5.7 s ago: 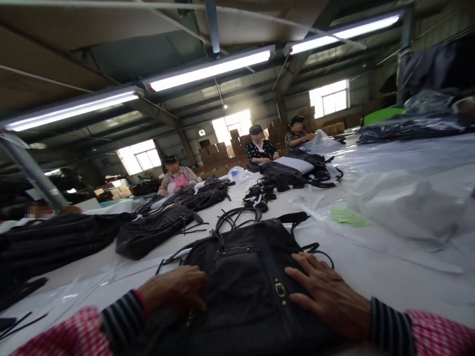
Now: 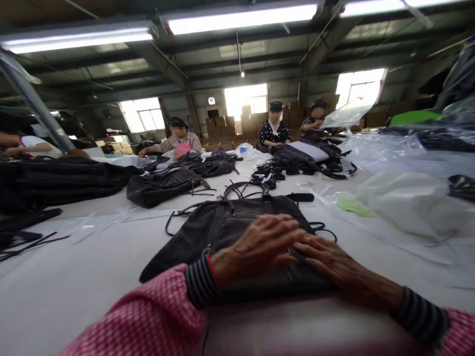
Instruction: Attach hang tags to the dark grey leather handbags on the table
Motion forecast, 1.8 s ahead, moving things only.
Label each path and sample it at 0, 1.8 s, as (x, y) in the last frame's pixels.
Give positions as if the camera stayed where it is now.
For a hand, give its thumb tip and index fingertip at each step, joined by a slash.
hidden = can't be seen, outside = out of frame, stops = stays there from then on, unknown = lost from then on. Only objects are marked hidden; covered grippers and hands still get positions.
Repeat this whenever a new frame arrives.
right hand: (315, 266)/(297, 247) (295, 273)/(279, 239)

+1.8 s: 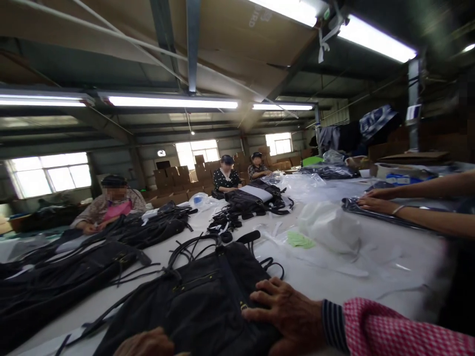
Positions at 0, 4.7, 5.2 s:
dark grey leather handbag: (63, 287) outside outside
right hand: outside/(243, 319) outside outside/(239, 318)

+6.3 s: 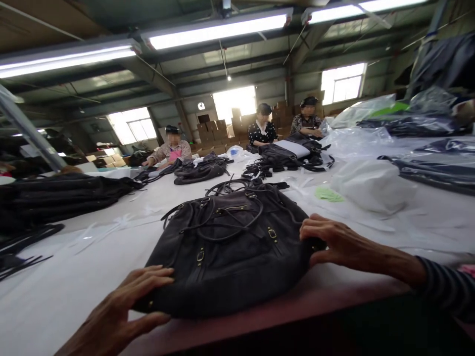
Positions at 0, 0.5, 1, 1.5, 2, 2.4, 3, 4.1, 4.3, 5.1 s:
dark grey leather handbag: (234, 252) (231, 236) (225, 238) (226, 239) (226, 242) (225, 242) (232, 240) (227, 244) (235, 230) (233, 225)
left hand: (165, 313)/(169, 284) (166, 257)/(155, 263) (164, 261)/(137, 247) (171, 260)/(165, 258) (211, 293)/(206, 256) (218, 283)/(208, 266) (217, 263)/(213, 264) (222, 276)/(230, 266) (258, 245)/(243, 248) (291, 231)/(280, 237)
right hand: (307, 263)/(308, 250) (300, 229)/(305, 227) (303, 244)/(308, 230) (292, 229)/(304, 230) (304, 244)/(297, 236) (282, 264)/(286, 245) (278, 246)/(278, 248) (269, 259)/(256, 252) (266, 257)/(257, 251) (303, 237)/(302, 223)

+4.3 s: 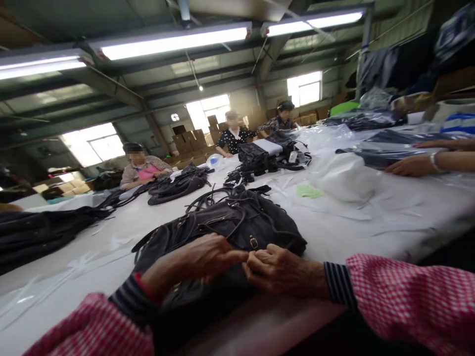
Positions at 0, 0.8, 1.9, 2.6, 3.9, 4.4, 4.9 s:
dark grey leather handbag: (219, 252) (216, 246) (220, 242) (221, 239) (218, 230) (217, 248) (220, 245)
left hand: (245, 265)/(230, 272) (279, 240)/(269, 248) (270, 229)/(275, 232) (270, 233)/(275, 233) (284, 242)/(283, 235) (245, 190)/(246, 201) (250, 200)/(247, 206)
right hand: (257, 276)/(247, 271) (292, 243)/(289, 228) (295, 238)/(301, 241) (295, 228)/(300, 237) unknown

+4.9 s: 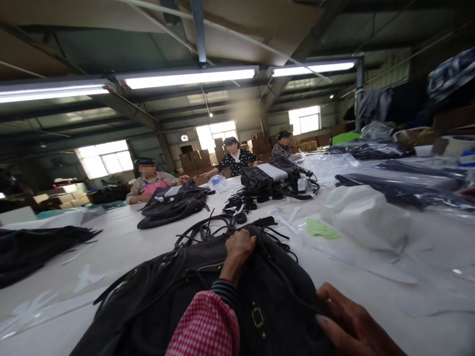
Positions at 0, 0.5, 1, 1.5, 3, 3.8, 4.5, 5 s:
dark grey leather handbag: (212, 305) (225, 262) (207, 293) (214, 278) (211, 290) (243, 271) (254, 278) (262, 271)
left hand: (254, 235)/(250, 242) (258, 233)/(252, 230) unknown
right hand: (317, 322)/(318, 316) (313, 318)/(309, 289) (295, 292)/(295, 294) (281, 241)/(280, 256) (275, 282)/(272, 281) (330, 303)/(304, 308) (308, 289)/(301, 283) (291, 293)/(292, 294)

